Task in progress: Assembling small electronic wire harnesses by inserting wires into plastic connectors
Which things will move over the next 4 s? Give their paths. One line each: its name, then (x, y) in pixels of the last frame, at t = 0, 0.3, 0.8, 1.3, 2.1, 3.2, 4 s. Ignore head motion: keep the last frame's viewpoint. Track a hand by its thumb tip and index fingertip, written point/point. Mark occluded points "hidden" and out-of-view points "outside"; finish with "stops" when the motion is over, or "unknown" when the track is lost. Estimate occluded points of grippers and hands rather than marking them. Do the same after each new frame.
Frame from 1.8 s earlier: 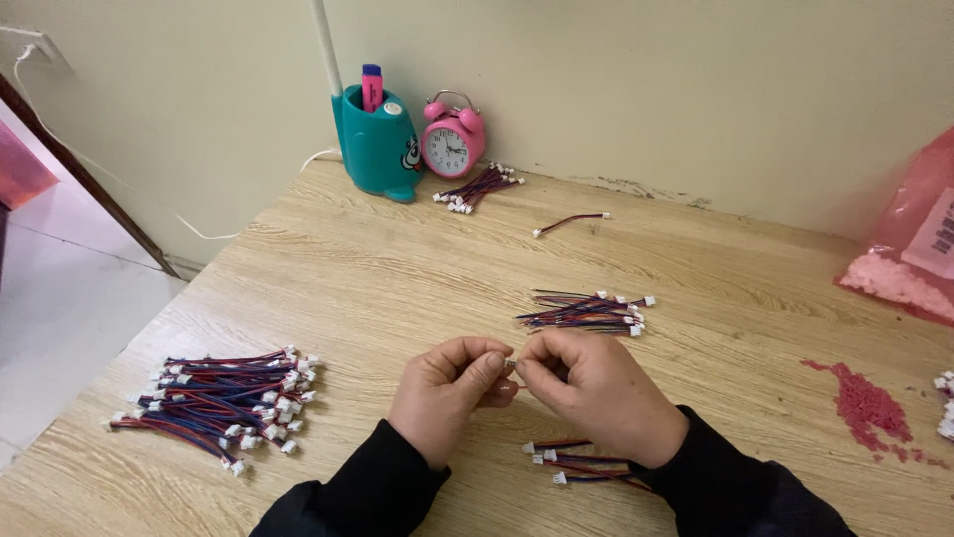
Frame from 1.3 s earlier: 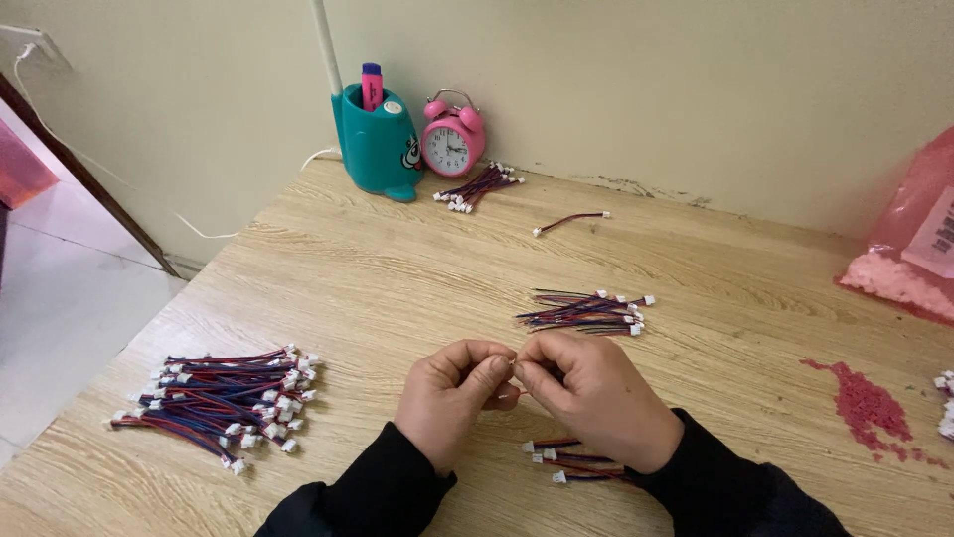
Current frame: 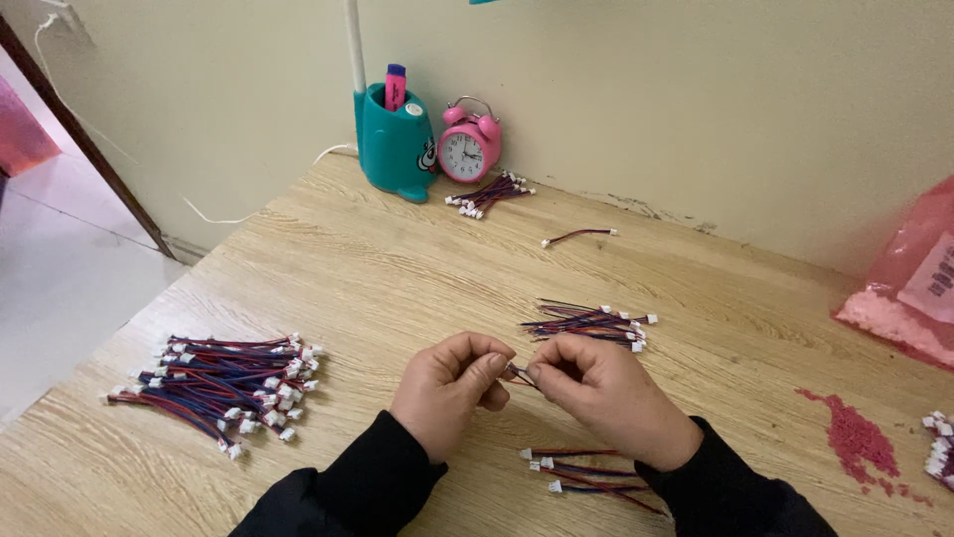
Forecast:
red-blue-black wire harness: (526, 379) (522, 381) (521, 372) (535, 362) (542, 369) (559, 379) (551, 372)
right hand: (530, 369)/(534, 383) (527, 375)/(528, 386) (532, 367)/(532, 380) (521, 366)/(524, 363) (528, 366)/(531, 382) stops

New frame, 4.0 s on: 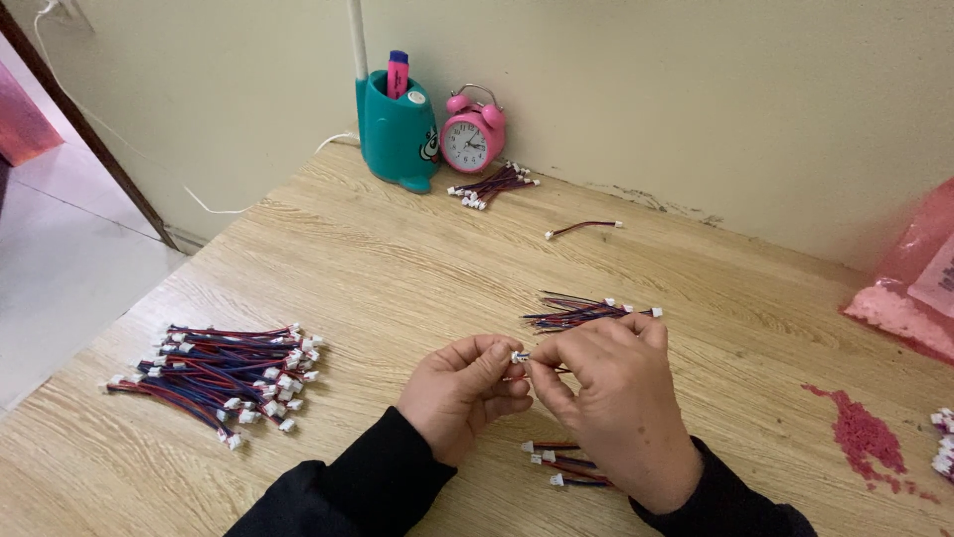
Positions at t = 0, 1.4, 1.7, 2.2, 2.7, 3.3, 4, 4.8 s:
red-blue-black wire harness: (555, 365) (518, 347) (520, 348) (525, 347) (526, 348) (524, 352) (582, 368) outside
left hand: (505, 349)/(513, 354) (495, 337)/(503, 338) (497, 339)/(506, 342) (498, 342)/(506, 342) (501, 344)/(509, 345) (503, 347)/(511, 347) (507, 354)/(518, 352) (567, 487)/(560, 490)
right hand: (532, 359)/(542, 375) (513, 364)/(518, 355) (517, 361)/(527, 363) (532, 348)/(540, 364) (534, 347)/(541, 363) (532, 349)/(538, 368) (583, 368)/(583, 349) (636, 443)/(647, 437)

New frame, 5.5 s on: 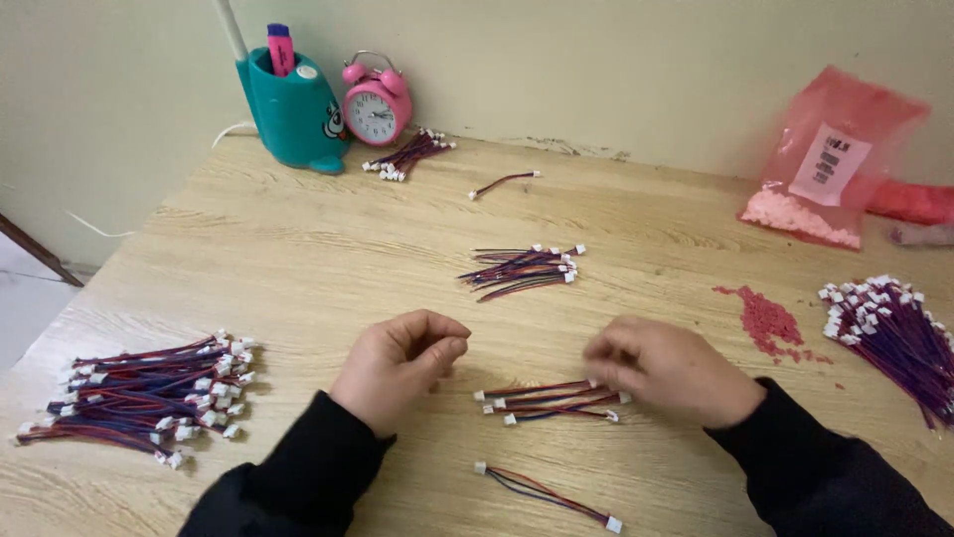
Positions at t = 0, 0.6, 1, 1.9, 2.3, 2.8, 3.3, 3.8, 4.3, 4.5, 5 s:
red-blue-black wire harness: hidden (530, 275) (513, 343) (498, 298) (470, 323) (467, 307) (465, 305) (465, 302) (463, 316) stops
left hand: (463, 346)/(466, 338) (530, 382)/(533, 365) (515, 352)/(508, 324) (441, 319)/(445, 331) (453, 328)/(458, 331) (451, 311)/(453, 312) (449, 307)/(453, 310) (446, 306)/(449, 308) (449, 312)/(453, 309) (442, 305)/(457, 301) (448, 308)/(452, 316)
right hand: (588, 369)/(594, 362) (567, 286)/(567, 286) (532, 347)/(531, 344) (554, 278)/(548, 277) (478, 324)/(476, 323) (478, 309)/(492, 325) (479, 307)/(494, 326) (477, 304)/(488, 322) (466, 313)/(471, 323) stops

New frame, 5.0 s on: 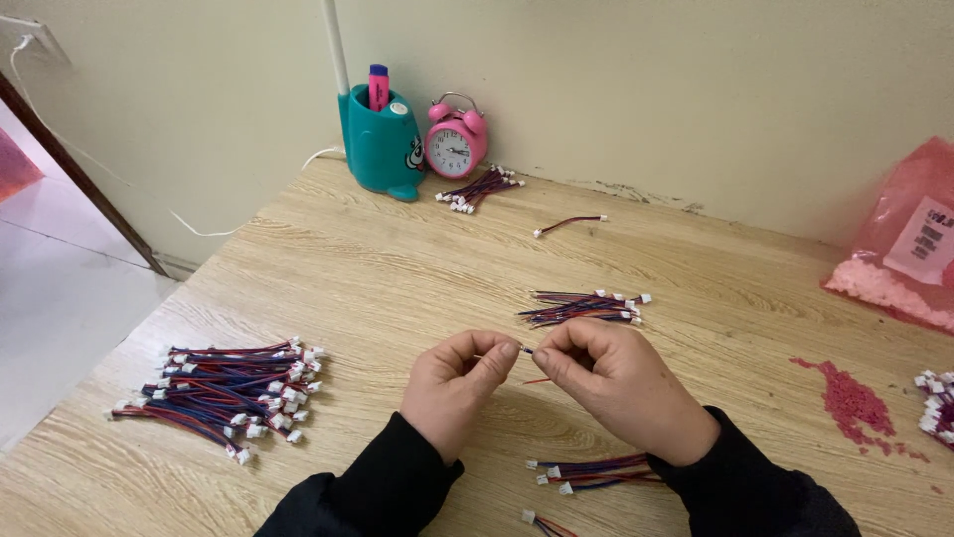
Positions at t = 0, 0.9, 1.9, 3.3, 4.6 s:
red-blue-black wire harness: (534, 357) (540, 370) (536, 373) (535, 385) (533, 357)
left hand: (513, 346)/(516, 354) (463, 374)/(462, 355) (504, 354)/(518, 356) (520, 361)/(526, 370) (510, 357)/(515, 350)
right hand: (538, 355)/(539, 368) (548, 364)/(546, 380) (543, 367)/(556, 384) (541, 369)/(552, 386) (542, 356)/(539, 364)

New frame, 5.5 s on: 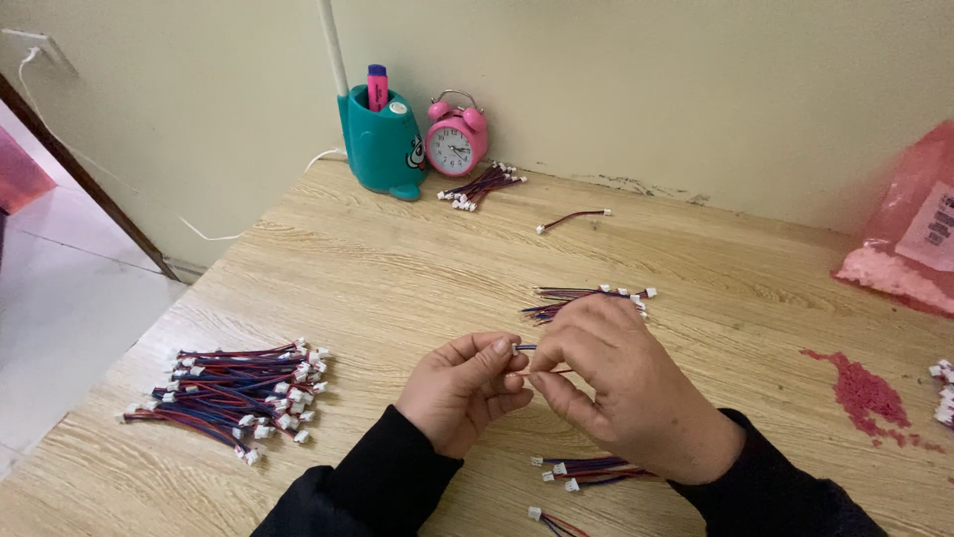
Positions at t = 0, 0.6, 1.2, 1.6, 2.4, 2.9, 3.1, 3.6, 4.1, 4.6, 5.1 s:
red-blue-black wire harness: (534, 349) (537, 350) (534, 358) (538, 358) outside outside stops
small white plastic connector: (514, 348) (519, 353) (526, 359) (530, 358) (548, 458) (561, 530) stops
red-blue-black wire harness: hidden hidden hidden hidden (616, 455) (603, 407) (594, 408) (552, 414) (564, 362) (573, 393) (618, 458)
left hand: (505, 345)/(511, 344) (508, 353)/(514, 347) (515, 356)/(523, 361) (520, 354)/(527, 360) (575, 498)/(575, 502) (558, 394)/(560, 386) (590, 431)/(587, 386) (572, 411)/(571, 417) (511, 363)/(511, 378) (539, 385)/(541, 393) (577, 443)/(579, 427)
right hand: (528, 374)/(538, 376) (542, 350)/(554, 366) (535, 352)/(550, 368) (539, 356)/(550, 364) (659, 444)/(652, 430) (659, 430)/(662, 432) (630, 424)/(634, 423) (582, 417)/(576, 404) (618, 358)/(610, 351) (600, 406)/(608, 415) (640, 318)/(642, 308)

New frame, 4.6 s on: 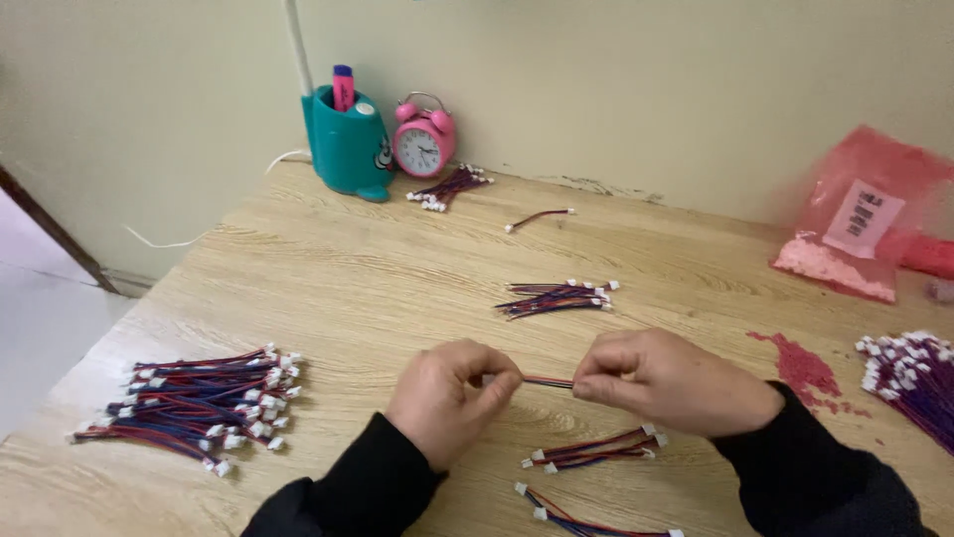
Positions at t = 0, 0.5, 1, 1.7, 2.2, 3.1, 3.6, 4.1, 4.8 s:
red-blue-black wire harness: (547, 382) (586, 443) stops
red-blue-black wire harness: hidden hidden (548, 304) (555, 301) (606, 290) (550, 374) (549, 357) (532, 349) (526, 351)
left hand: (515, 375)/(517, 382) (552, 430)/(553, 414) (550, 422)/(552, 413) (546, 415)/(547, 409) (523, 372)/(536, 356) (534, 381)/(534, 392) (504, 363)/(503, 378) (490, 340)/(502, 351) (506, 355)/(506, 364)
right hand: (574, 391)/(580, 400) (604, 309)/(606, 300) (590, 312)/(599, 311) (605, 325)/(613, 325) (649, 298)/(641, 289) (566, 374)/(562, 369) (586, 346)/(578, 324) (542, 348)/(549, 366) (539, 349)/(547, 369)

